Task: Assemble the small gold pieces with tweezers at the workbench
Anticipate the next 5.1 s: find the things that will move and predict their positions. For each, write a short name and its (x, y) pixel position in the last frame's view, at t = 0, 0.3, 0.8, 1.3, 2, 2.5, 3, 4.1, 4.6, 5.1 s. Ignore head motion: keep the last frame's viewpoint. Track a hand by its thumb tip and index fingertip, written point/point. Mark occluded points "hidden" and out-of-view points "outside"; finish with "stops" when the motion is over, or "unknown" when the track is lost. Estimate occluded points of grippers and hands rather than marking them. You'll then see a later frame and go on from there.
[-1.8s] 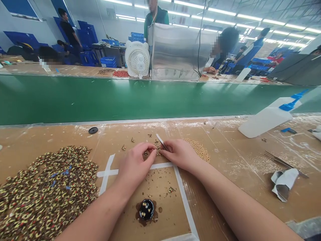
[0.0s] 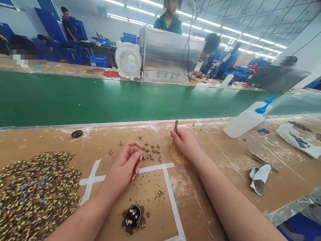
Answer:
metal tweezers: (175, 131) (173, 141) (168, 154) (170, 147) (173, 157) (172, 158) (172, 158) (150, 194) (148, 201) (148, 200)
small gold and brown piece: (141, 149) (144, 155) (146, 152) (146, 150) (147, 151) (146, 152) (146, 151) (146, 153) (142, 155) (143, 154)
left hand: (141, 150)/(141, 149) (143, 153)/(147, 156) (146, 150)/(146, 162) (148, 149)/(146, 158) (148, 150)/(149, 152) (147, 149)/(149, 152) (147, 149)/(150, 152) (145, 153)/(148, 150) (142, 158)/(145, 155) (143, 154)/(146, 151)
right hand: (171, 131)/(174, 139) (165, 140)/(159, 147) (156, 155)/(150, 157) (158, 149)/(153, 151) (158, 156)/(153, 154) (158, 158)/(153, 155) (157, 158)/(153, 155) (139, 208)/(142, 212) (134, 217)/(136, 220) (134, 216)/(135, 218)

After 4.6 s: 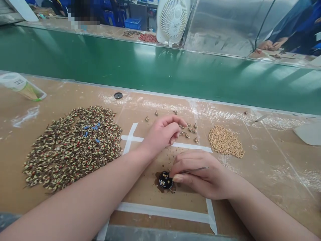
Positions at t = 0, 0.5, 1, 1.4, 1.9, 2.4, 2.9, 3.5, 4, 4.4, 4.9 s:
metal tweezers: (189, 171) (188, 170) (232, 125) (227, 118) (224, 119) (224, 119) (228, 117) (215, 116) (250, 105) (244, 108) (227, 111)
small gold and brown piece: (181, 127) (182, 126) (189, 127) (190, 127) (189, 126) (190, 126) (193, 126) hidden hidden hidden hidden
left hand: (181, 129)/(185, 127) (182, 125)/(187, 124) (189, 126)/(191, 124) (191, 127)/(188, 125) (192, 126)/(185, 122) (192, 126)/(183, 123) (194, 127)/(184, 116) (126, 69)/(129, 80) (114, 113)/(110, 115) (132, 106)/(126, 109) (175, 115)/(175, 118)
right hand: (174, 180)/(173, 182) (173, 179)/(172, 181) (220, 124)/(209, 133) (217, 114)/(207, 123) (216, 113)/(206, 122) (216, 113)/(204, 122) (220, 111)/(208, 120) (207, 113)/(202, 126) (246, 99)/(228, 109) (242, 101)/(235, 116) (225, 105)/(222, 118)

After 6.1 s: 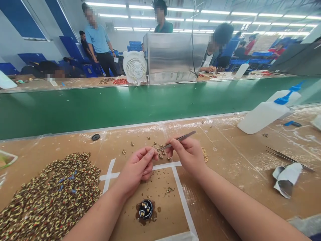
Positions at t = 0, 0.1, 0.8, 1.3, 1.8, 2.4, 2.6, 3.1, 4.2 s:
metal tweezers: (177, 141) (177, 141) (178, 143) (177, 146) (177, 145) (170, 145) (177, 140) (176, 146) (158, 187)
small gold and brown piece: (155, 150) (157, 150) (158, 154) (160, 155) (158, 157) (152, 154) (154, 151) (155, 154) (148, 149)
left hand: (156, 149)/(156, 158) (157, 150)/(157, 157) (160, 153)/(159, 158) (160, 154)/(159, 160) (158, 156)/(157, 162) (152, 151)/(153, 158) (153, 151)/(156, 155) (155, 152)/(156, 159) (150, 149)/(144, 157)
right hand: (170, 142)/(167, 148) (170, 140)/(167, 147) (170, 144)/(167, 152) (168, 146)/(167, 157) (169, 144)/(165, 152) (164, 145)/(167, 159) (172, 141)/(169, 147) (168, 148)/(166, 157) (149, 200)/(155, 199)

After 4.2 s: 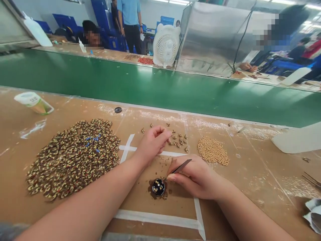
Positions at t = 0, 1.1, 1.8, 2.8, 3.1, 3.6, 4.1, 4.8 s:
metal tweezers: (178, 170) (206, 132) (183, 163) (202, 131) (201, 131) (203, 130) (204, 130) (189, 136)
small gold and brown piece: (171, 132) (178, 136) (175, 135) (178, 140) (179, 141) (179, 140) (179, 140) (171, 132)
left hand: (174, 132)/(165, 139) (179, 135)/(178, 137) (177, 135)/(175, 136) (178, 141)/(175, 137) (178, 141)/(174, 137) (178, 141)/(175, 137) (178, 142)/(176, 138) (172, 132)/(167, 129)
right hand: (168, 179)/(171, 180) (201, 129)/(201, 146) (174, 164)/(179, 177) (195, 128)/(196, 142) (194, 128)/(196, 142) (194, 129)/(195, 142) (195, 128)/(195, 142) (183, 136)/(185, 142)

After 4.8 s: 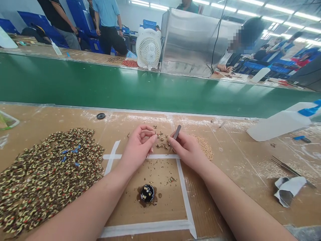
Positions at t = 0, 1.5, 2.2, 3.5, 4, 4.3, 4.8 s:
metal tweezers: (175, 137) (162, 146) (176, 142) (191, 136) stops
small gold and brown piece: (157, 135) hidden (154, 138) (163, 141) (165, 142) stops
left hand: (157, 135)/(152, 132) (130, 121)/(137, 128) (155, 132)/(152, 144) (163, 134)/(163, 144) (168, 138)/(162, 151) stops
right hand: (169, 138)/(171, 144) (157, 147)/(154, 149) (170, 141)/(166, 143) (179, 136)/(175, 142) (178, 135)/(174, 143) (180, 137)/(174, 143) (183, 134)/(176, 142)

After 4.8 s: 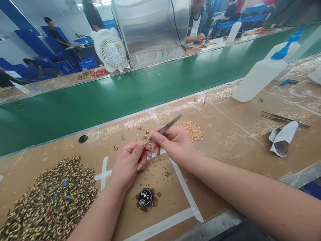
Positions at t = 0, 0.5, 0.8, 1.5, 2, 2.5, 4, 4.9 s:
small gold and brown piece: (144, 145) (147, 142) (145, 143) (147, 143) (149, 145) (134, 144) (148, 142) (148, 144)
left hand: (143, 141)/(149, 152) (144, 139)/(149, 150) (143, 140)/(150, 149) (146, 140)/(150, 152) (146, 144)/(154, 148) (134, 141)/(134, 154) (148, 143)/(144, 140) (145, 144)/(142, 145)
right hand: (148, 134)/(151, 142) (152, 127)/(153, 136) (149, 131)/(153, 136) (149, 135)/(152, 143) (154, 126)/(155, 136) (154, 126)/(155, 138) (153, 126)/(156, 138) (154, 129)/(153, 140)

